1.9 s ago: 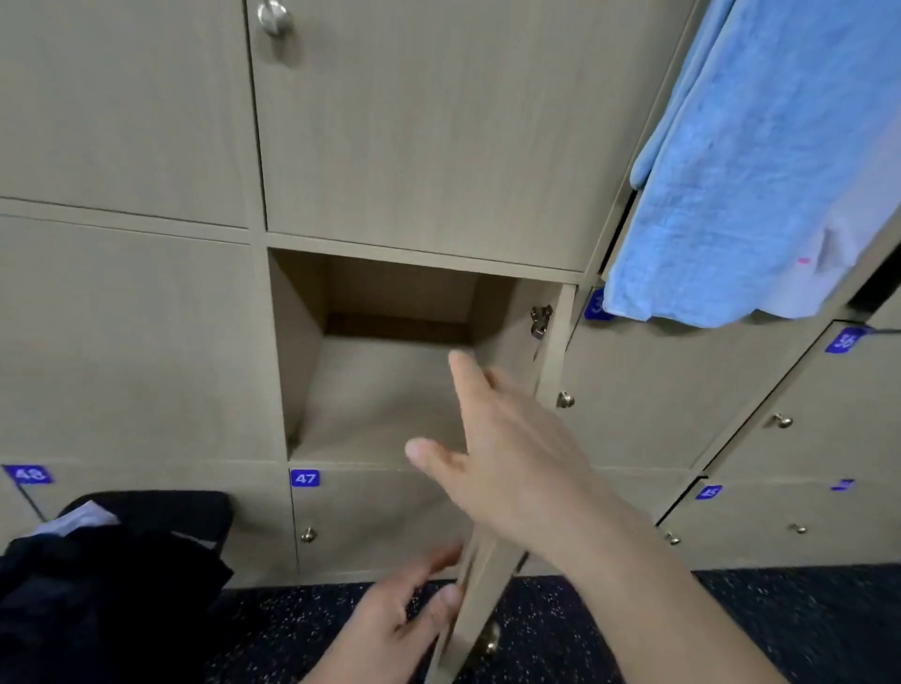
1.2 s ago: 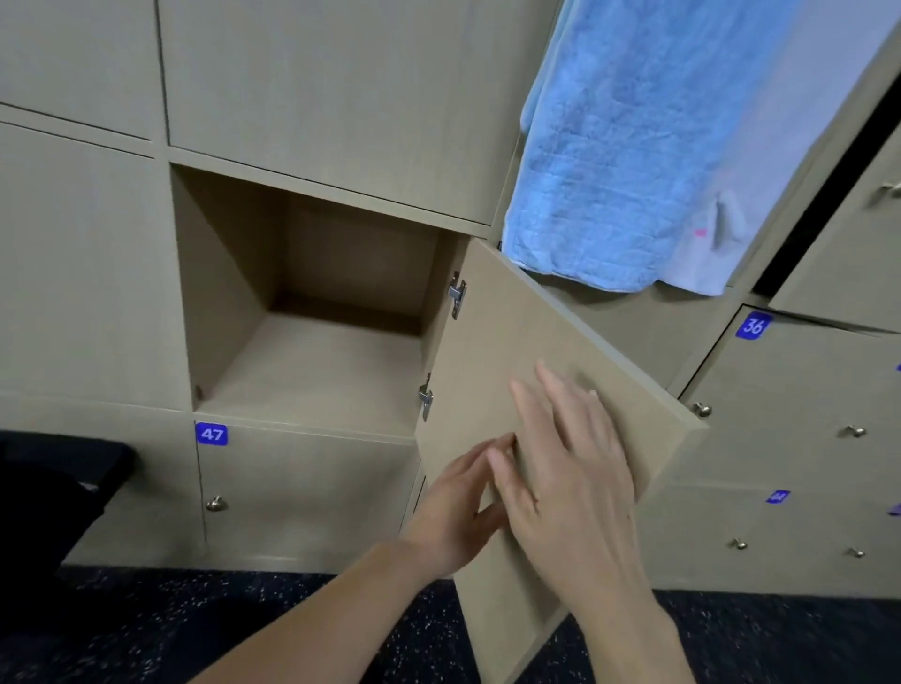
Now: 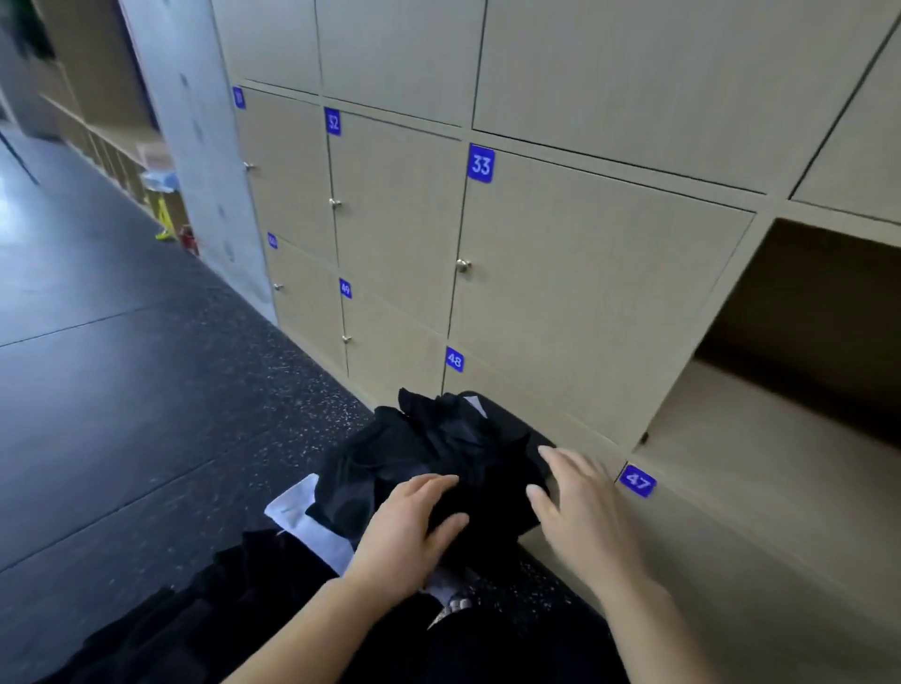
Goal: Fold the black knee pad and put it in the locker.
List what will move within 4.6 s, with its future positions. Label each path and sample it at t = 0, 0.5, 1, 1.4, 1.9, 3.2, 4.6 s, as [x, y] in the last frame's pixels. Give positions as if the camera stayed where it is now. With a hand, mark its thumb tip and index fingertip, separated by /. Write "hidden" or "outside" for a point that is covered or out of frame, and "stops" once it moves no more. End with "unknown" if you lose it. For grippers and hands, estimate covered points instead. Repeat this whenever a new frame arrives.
black knee pad: hidden [446, 433] [418, 446] [427, 423] [508, 350] [830, 285] [842, 412]
left hand: [468, 512]/[460, 470] [420, 391]/[409, 414] [402, 434]/[399, 436] [404, 401]/[400, 408] [489, 296]/[500, 289] [757, 189]/[796, 181] [863, 365]/[841, 372]
right hand: [530, 484]/[541, 444] [475, 398]/[469, 392] [427, 419]/[435, 404] [437, 392]/[441, 394] [534, 330]/[564, 307] outside [870, 428]/[858, 413]

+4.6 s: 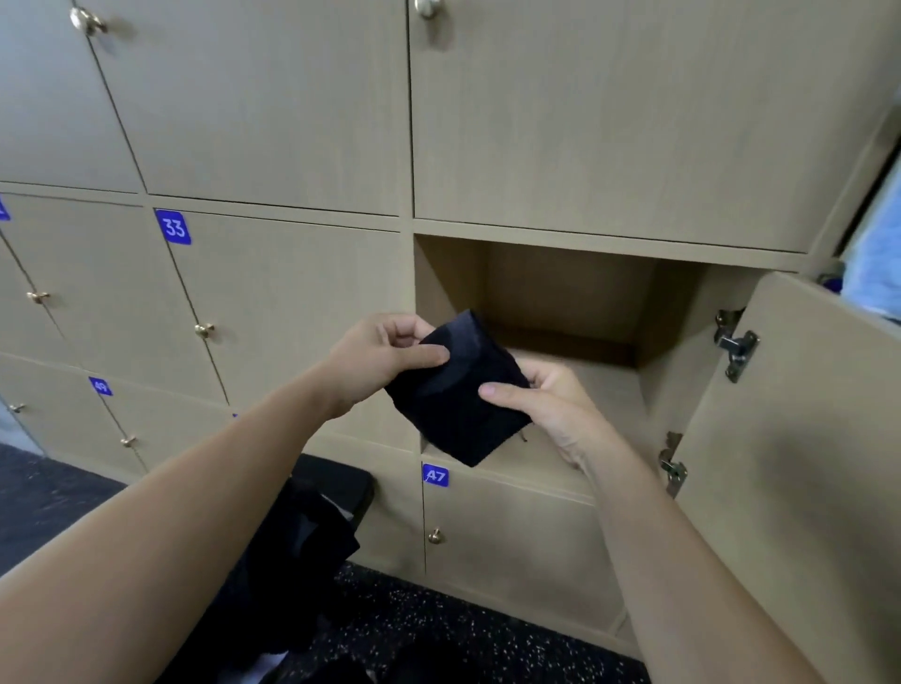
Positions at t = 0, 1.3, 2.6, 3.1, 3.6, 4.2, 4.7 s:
black knee pad: [458, 388] [546, 446] stops
black knee pad: hidden hidden hidden hidden [136, 596] [137, 582] [112, 470]
left hand: [451, 349]/[442, 358] [520, 437]/[517, 426] [452, 463]/[451, 432] [228, 619]/[223, 580] [75, 609]/[57, 602] [101, 584]/[94, 578] [67, 441]/[46, 458]
right hand: [481, 393]/[479, 382] [570, 444]/[572, 435] [508, 450]/[516, 422] [328, 568]/[333, 534] [160, 536]/[163, 519] [160, 531]/[162, 528] [165, 414]/[162, 413]

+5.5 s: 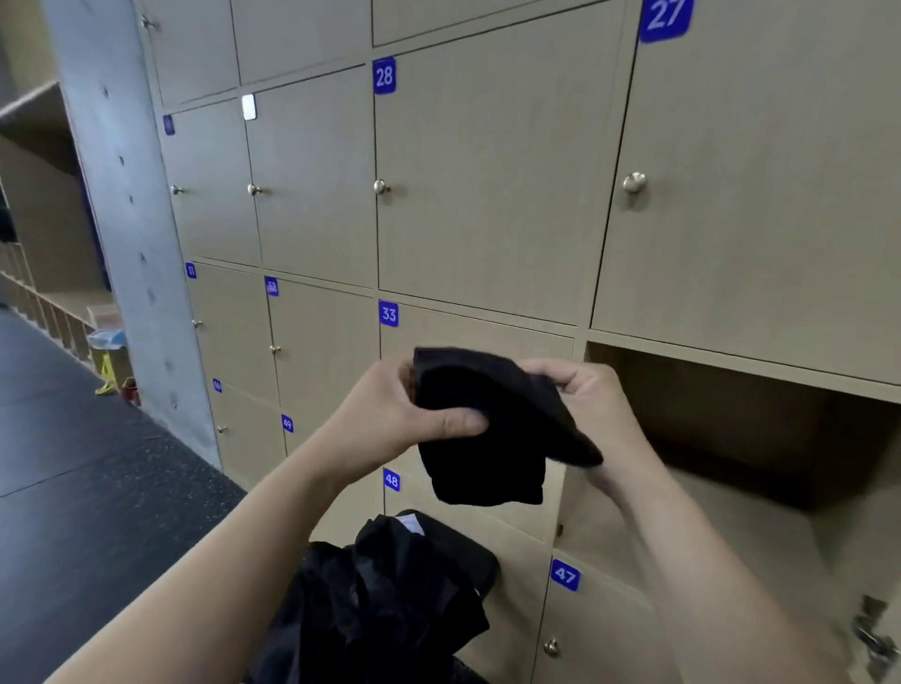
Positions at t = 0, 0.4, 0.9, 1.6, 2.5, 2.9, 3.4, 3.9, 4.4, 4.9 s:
black knee pad: [490, 423] [515, 456] [549, 497] [597, 498] [688, 593] [700, 565] [696, 576] [698, 580] [707, 567] [707, 567]
left hand: [477, 421]/[481, 381] [468, 410]/[501, 416] [542, 419]/[528, 464] [597, 434]/[580, 468] [662, 550]/[671, 572] [671, 537]/[677, 539] [671, 543]/[663, 527] [681, 559]/[674, 533] [635, 515]/[629, 491] [400, 617]/[394, 586]
right hand: [507, 385]/[497, 381] [555, 391]/[543, 378] [583, 438]/[557, 429] [621, 519]/[616, 510] [735, 583]/[733, 590] [738, 557]/[737, 561] [739, 570]/[748, 561] [726, 574]/[735, 565] [684, 544]/[695, 526] [490, 596]/[496, 569]

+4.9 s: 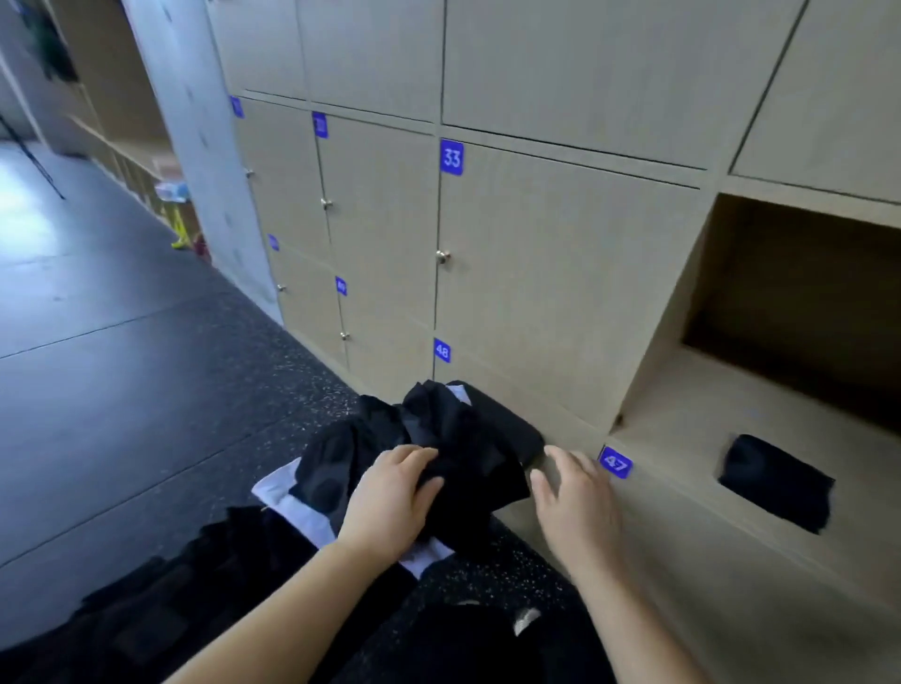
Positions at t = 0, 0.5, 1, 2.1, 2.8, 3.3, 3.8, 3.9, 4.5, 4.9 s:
black knee pad: hidden hidden [374, 436] [415, 342] [519, 241] [524, 249] [532, 326] [529, 338] [568, 402] [620, 375]
left hand: [440, 473]/[436, 445] [333, 445]/[327, 428] [352, 406]/[347, 398] [383, 274]/[386, 282] [469, 84]/[478, 75] [461, 182]/[491, 173] [498, 246]/[506, 278] [496, 269]/[512, 286] [587, 315]/[568, 334] [571, 328]/[592, 363]
right hand: [537, 469]/[546, 444] [420, 431]/[421, 422] [387, 401]/[388, 405] [446, 294]/[438, 274] [538, 272]/[536, 261] [607, 173]/[583, 150] [595, 256]/[568, 245] [596, 275]/[568, 264] [566, 337]/[567, 352] [663, 336]/[663, 378]

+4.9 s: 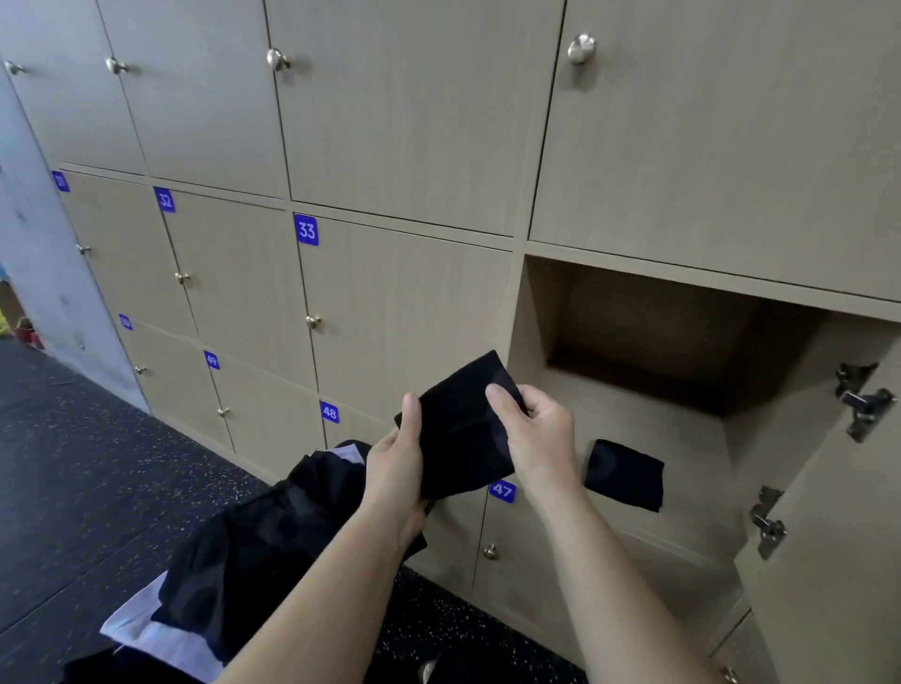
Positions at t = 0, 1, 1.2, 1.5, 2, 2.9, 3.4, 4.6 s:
black knee pad: [462, 426] [598, 506] [626, 470] [627, 459] [625, 472] stops
left hand: [419, 390]/[446, 415] [568, 487]/[577, 495] [601, 450]/[604, 458] [607, 440]/[604, 448] [605, 455]/[598, 440] [568, 423]/[563, 401] [340, 488]/[334, 459] [177, 568]/[171, 555]
right hand: [491, 386]/[497, 422] [641, 497]/[635, 514] [661, 467]/[658, 478] [659, 454]/[658, 459] [663, 470]/[669, 459] [622, 435]/[632, 418] [455, 455]/[465, 428] [212, 535]/[234, 524]

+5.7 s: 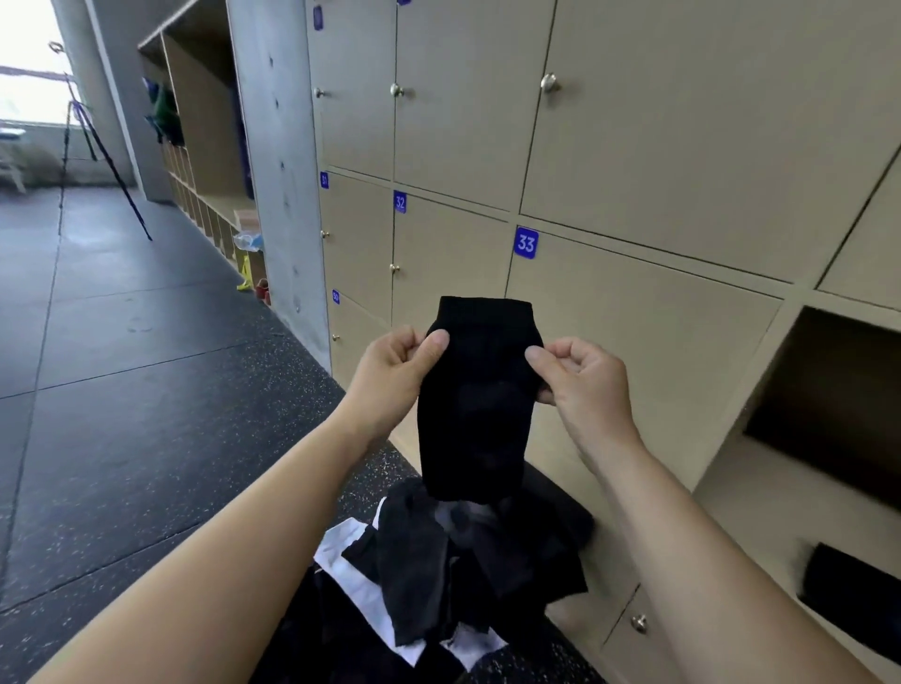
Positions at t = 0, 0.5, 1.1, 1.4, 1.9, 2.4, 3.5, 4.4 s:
black knee pad: [477, 399] [569, 398] [635, 366] [671, 311] [685, 416] [736, 465] [874, 632] [882, 601]
left hand: [448, 330]/[437, 365] [529, 292]/[550, 317] [593, 292]/[572, 322] [628, 216]/[618, 251] [698, 329]/[654, 347] [710, 394]/[690, 409] [824, 577]/[816, 579] [859, 578]/[850, 558]
right hand: [529, 352]/[529, 360] [583, 392]/[578, 383] [688, 307]/[718, 333] [733, 228]/[789, 256] [732, 351]/[758, 317] [785, 415]/[783, 460] outside outside

